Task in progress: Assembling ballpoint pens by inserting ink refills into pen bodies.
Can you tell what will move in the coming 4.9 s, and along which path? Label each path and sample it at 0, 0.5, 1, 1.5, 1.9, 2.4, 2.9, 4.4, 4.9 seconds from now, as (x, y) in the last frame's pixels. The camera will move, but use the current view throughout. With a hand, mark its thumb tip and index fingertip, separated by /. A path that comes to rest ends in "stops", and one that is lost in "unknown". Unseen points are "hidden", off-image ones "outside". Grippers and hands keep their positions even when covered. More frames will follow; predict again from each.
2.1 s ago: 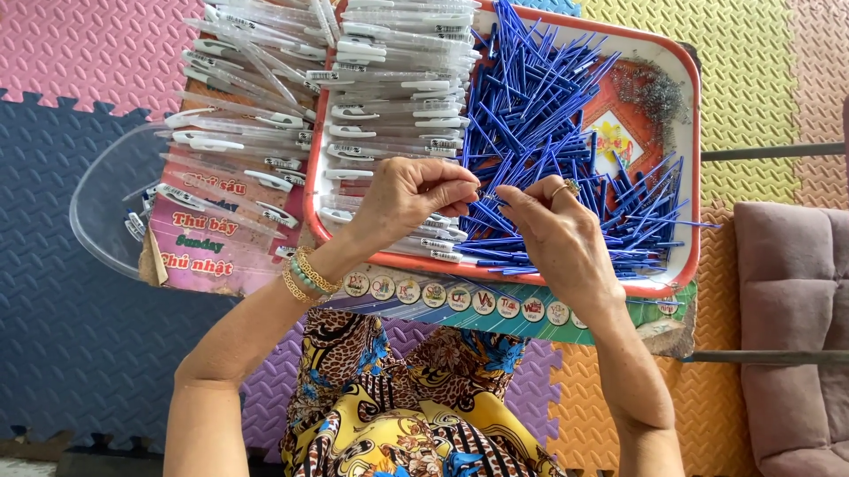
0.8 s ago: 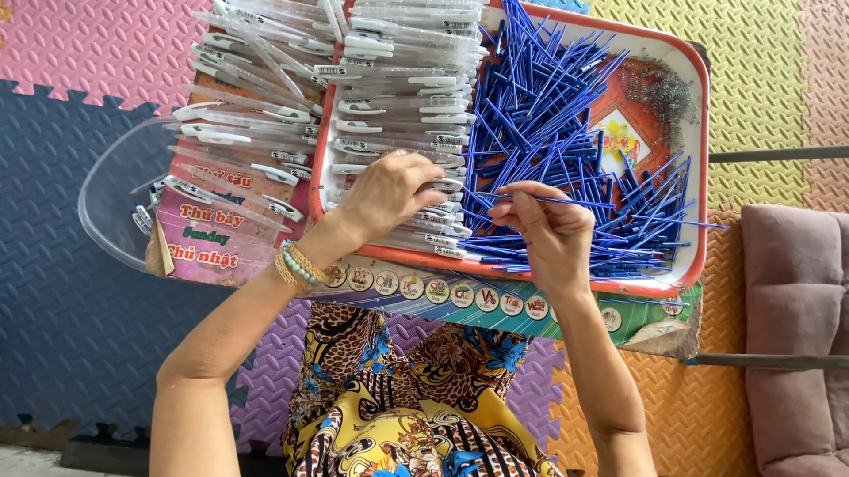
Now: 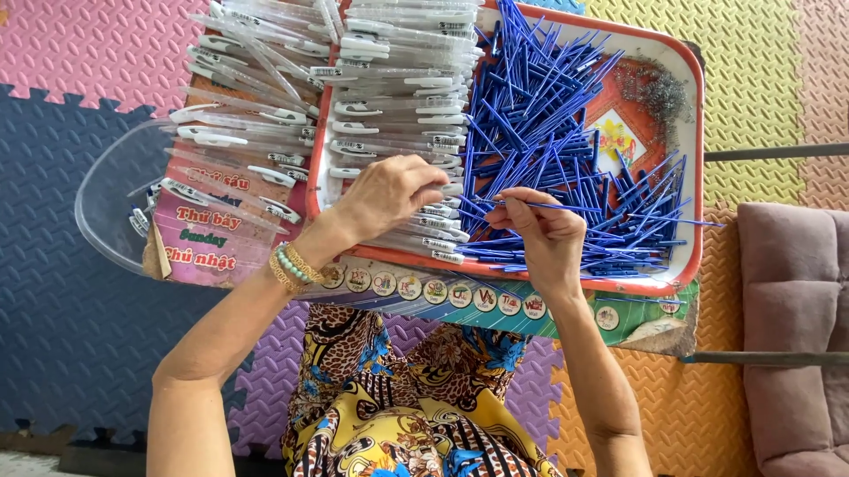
clear pen barrel with white clip: (391, 201) (403, 197) (400, 183) (406, 196) (416, 201) (421, 153) (413, 128) (430, 167) (435, 186)
thin blue ink refill: (533, 204) (551, 184) hidden hidden hidden hidden hidden hidden hidden
blue pen plunger with thin stem: hidden hidden hidden (545, 174) (521, 184) (656, 164) (643, 168) (671, 182) (625, 186)
left hand: (445, 195)/(445, 182) (458, 196)/(473, 183) (450, 181)/(467, 152) (459, 196)/(476, 169) (468, 204)/(482, 179) (476, 164)/(468, 169) (447, 146)/(455, 150) (487, 173)/(504, 149) (489, 199)/(508, 178)
right hand: (511, 204)/(504, 194) (519, 184)/(511, 176) (494, 206)/(494, 194) (555, 171)/(555, 158) (511, 187)/(509, 179) (660, 158)/(656, 160) (654, 165)/(640, 164) (699, 182)/(692, 178) (635, 180)/(628, 183)

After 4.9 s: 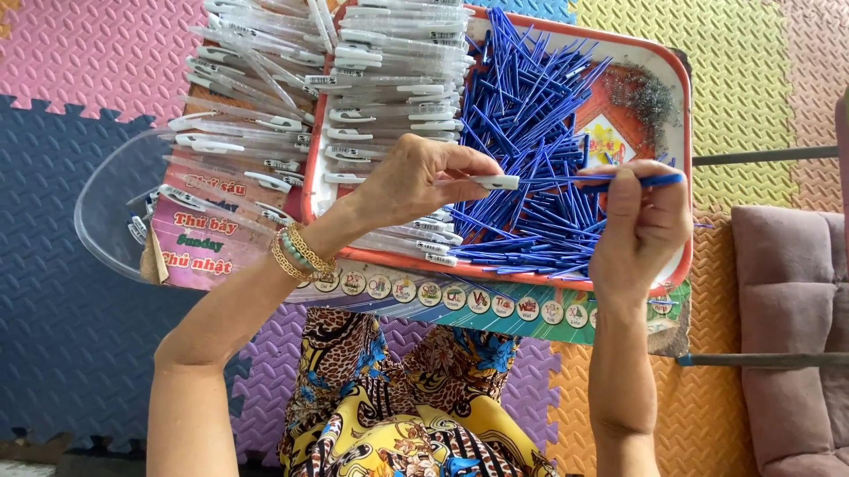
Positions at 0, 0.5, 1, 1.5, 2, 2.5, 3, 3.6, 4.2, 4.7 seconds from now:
clear pen barrel with white clip: (430, 182) (425, 196) (404, 197) (396, 198) stops
blue pen plunger with thin stem: (617, 179) (573, 170) (527, 174) (505, 174) (487, 187) (488, 186) (494, 187) (493, 183) (492, 179) (486, 181)
left hand: (484, 193)/(502, 172) (481, 201)/(497, 175) (461, 198)/(476, 171) (451, 198)/(468, 169) (448, 200)/(468, 174) (447, 208)/(464, 180) (445, 217)/(458, 187) (447, 209)/(456, 182) (443, 204)/(452, 177) (436, 205)/(446, 178)
right hand: (627, 173)/(620, 176) (616, 158)/(599, 140) (558, 166)/(554, 164) (535, 164)/(533, 150) (490, 191)/(488, 177) (506, 183)/(506, 163) (504, 185)/(503, 171) (499, 179)/(501, 166) (500, 177)/(506, 163) (493, 178)/(500, 164)

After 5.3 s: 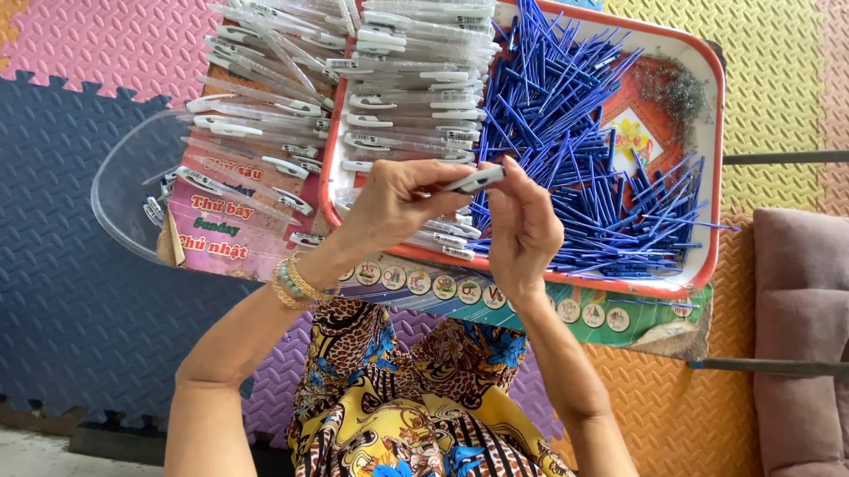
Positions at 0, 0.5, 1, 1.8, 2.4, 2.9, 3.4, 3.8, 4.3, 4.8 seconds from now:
clear pen barrel with white clip: (422, 189) (60, 253) hidden hidden hidden hidden hidden hidden hidden hidden
thin blue ink refill: hidden hidden hidden (680, 157) (574, 180) (568, 216) (605, 186) (570, 190) (571, 194) (574, 203)
clear pen barrel with white clip: hidden hidden hidden hidden hidden hidden hidden hidden (403, 174) (413, 124)
left hand: (462, 197)/(474, 169) (79, 174)/(78, 160) (69, 165)/(96, 179) (450, 409)/(470, 405) (498, 172)/(498, 174) (517, 177)/(523, 172) (518, 208)/(525, 196) (529, 203)/(536, 182) (407, 183)/(405, 167) (418, 119)/(409, 112)
right hand: (492, 188)/(501, 157) (701, 236)/(711, 207) (679, 246)/(695, 212) (672, 170)/(677, 169) (561, 178)/(561, 170) (570, 201)/(617, 147) (589, 186)/(630, 162) (565, 189)/(557, 189) (582, 191)/(579, 191) (575, 198)/(572, 194)

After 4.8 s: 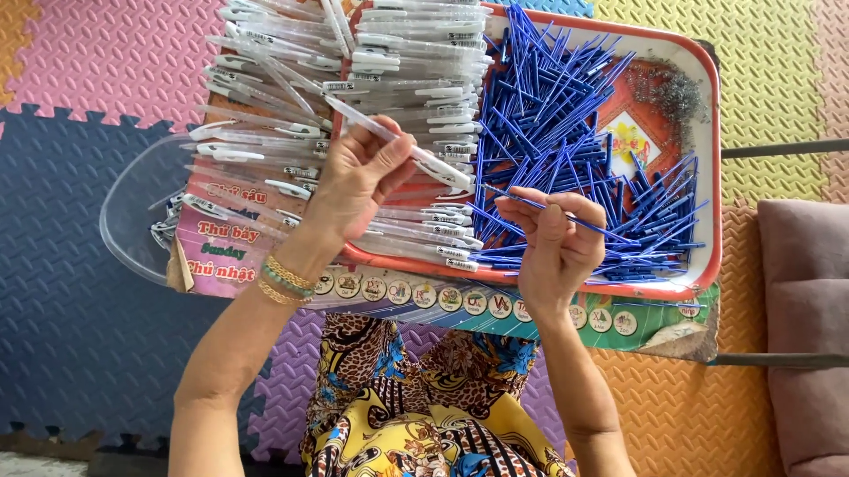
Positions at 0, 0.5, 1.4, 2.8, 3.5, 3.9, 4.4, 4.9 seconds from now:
clear pen barrel with white clip: (399, 142) (426, 153) (418, 195) (419, 209) (421, 208) (425, 208) (418, 202) (408, 209)
blue pen plunger with thin stem: hidden hidden hidden (538, 186) (527, 191) (519, 194) hidden hidden
left hand: (403, 137)/(395, 131) (423, 148)/(419, 141) (462, 192)/(473, 173) (469, 215)/(475, 188) (469, 216)/(476, 190) (470, 218)/(477, 193) (461, 212)/(471, 191) (448, 212)/(459, 189)
right hand: (560, 208)/(558, 205) (552, 200)/(542, 195) (546, 189)/(549, 164) (588, 177)/(584, 179) (551, 184)/(546, 176) (529, 187)/(531, 178) (499, 211)/(501, 176) (491, 207)/(490, 182)

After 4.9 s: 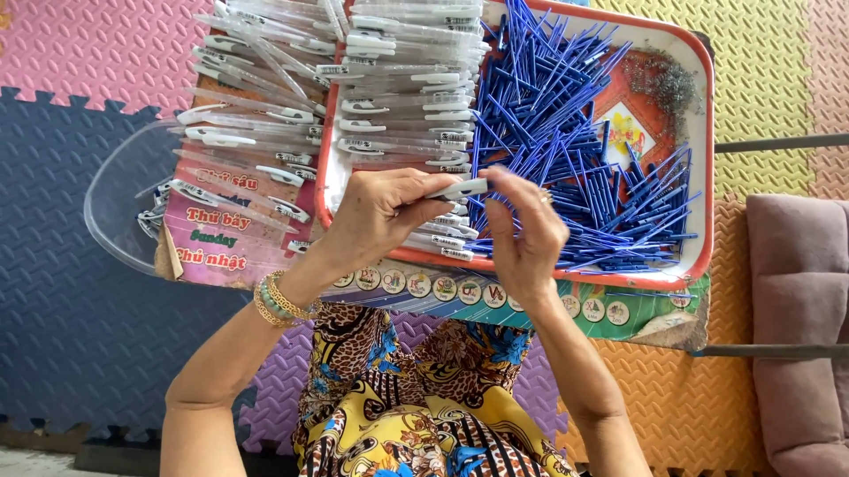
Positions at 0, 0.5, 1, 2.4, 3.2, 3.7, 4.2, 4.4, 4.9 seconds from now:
clear pen barrel with white clip: (409, 201) (397, 198) (75, 190) hidden hidden hidden hidden hidden hidden
thin blue ink refill: hidden hidden hidden hidden (658, 164) (661, 165) (692, 161) (672, 173) (654, 171)
left hand: (449, 205)/(461, 182) (430, 208)/(446, 180) (82, 171)/(75, 159) (575, 271)/(591, 240) (525, 213)/(544, 194) (594, 215)/(616, 186) (577, 188)/(582, 179) (564, 182)/(569, 172) (547, 195)/(556, 174)
right hand: (492, 200)/(491, 175) (498, 197)/(492, 166) (492, 210)/(496, 204) (682, 190)/(686, 178) (649, 186)/(649, 166) (646, 209)/(658, 175) (696, 137)/(639, 158) (708, 155)/(641, 163) (623, 170)/(627, 166)

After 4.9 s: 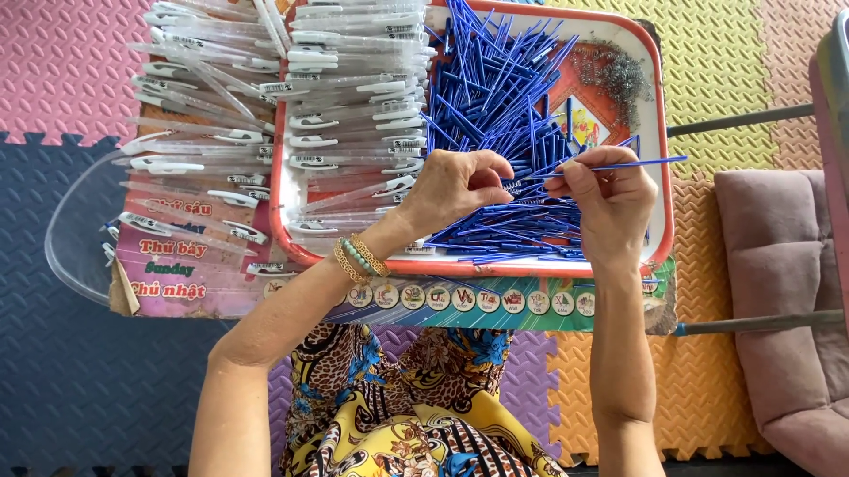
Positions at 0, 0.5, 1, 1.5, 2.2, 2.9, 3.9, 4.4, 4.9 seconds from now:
thin blue ink refill: (606, 167) (612, 170) (577, 186) (578, 190) (565, 187) (561, 189) (535, 180) (526, 185) (577, 197)
left hand: (508, 198)/(514, 176) (509, 196)/(514, 188) (512, 195)/(515, 174) (516, 197)/(518, 161) (511, 211)/(511, 186) (504, 194)/(503, 165) (498, 192)/(503, 158) (494, 206)/(496, 174) (470, 157)/(464, 151)
right hand: (577, 168)/(581, 164) (579, 169)/(585, 166) (542, 179)/(542, 180) (553, 183)/(551, 180) (547, 184)/(539, 188) (511, 206)/(511, 192) (511, 189)/(498, 197) (518, 185)/(505, 208) (557, 186)/(552, 176)

